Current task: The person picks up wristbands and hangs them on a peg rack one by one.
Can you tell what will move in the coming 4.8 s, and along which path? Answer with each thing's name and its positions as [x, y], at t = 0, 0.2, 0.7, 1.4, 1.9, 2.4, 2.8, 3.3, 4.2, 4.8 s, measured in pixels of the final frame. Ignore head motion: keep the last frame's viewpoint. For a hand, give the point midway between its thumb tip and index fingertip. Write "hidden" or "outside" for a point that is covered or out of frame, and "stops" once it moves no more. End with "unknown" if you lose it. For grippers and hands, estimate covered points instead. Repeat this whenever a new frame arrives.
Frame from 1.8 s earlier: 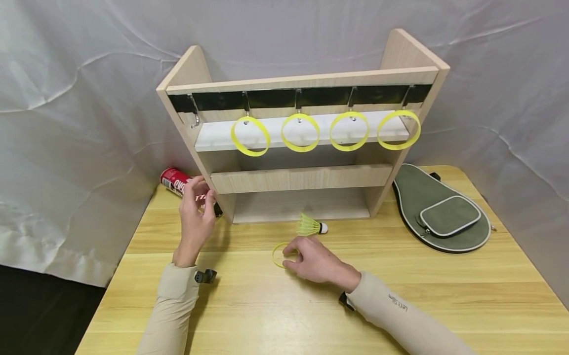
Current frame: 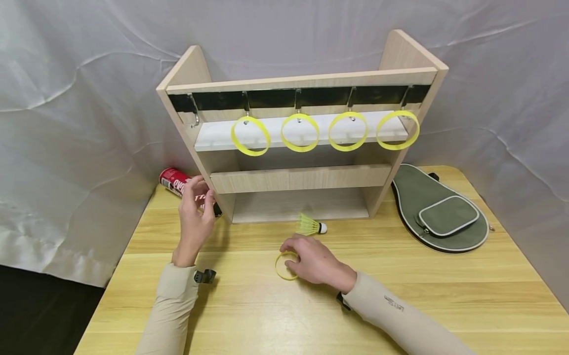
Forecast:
yellow wristband: [288, 265] [288, 265] [290, 281] [274, 267] [262, 242] [248, 215] [232, 198] [217, 178] [201, 139] [205, 136]
right hand: [285, 258] [285, 258] [290, 267] [282, 259] [273, 242] [261, 217] [248, 200] [233, 180] [215, 144] [217, 139]

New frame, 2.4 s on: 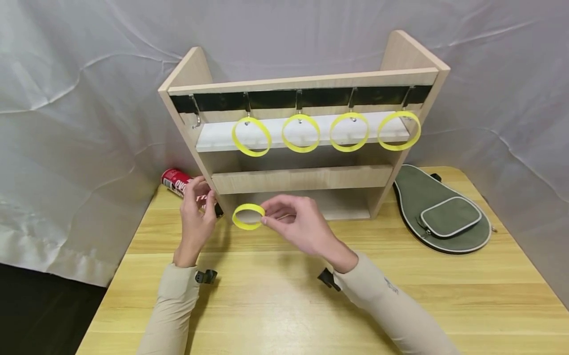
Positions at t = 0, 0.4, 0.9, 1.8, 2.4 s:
yellow wristband: [249, 216] [233, 199] [218, 178] [202, 140] [206, 137]
right hand: [262, 217] [249, 200] [234, 180] [217, 145] [218, 139]

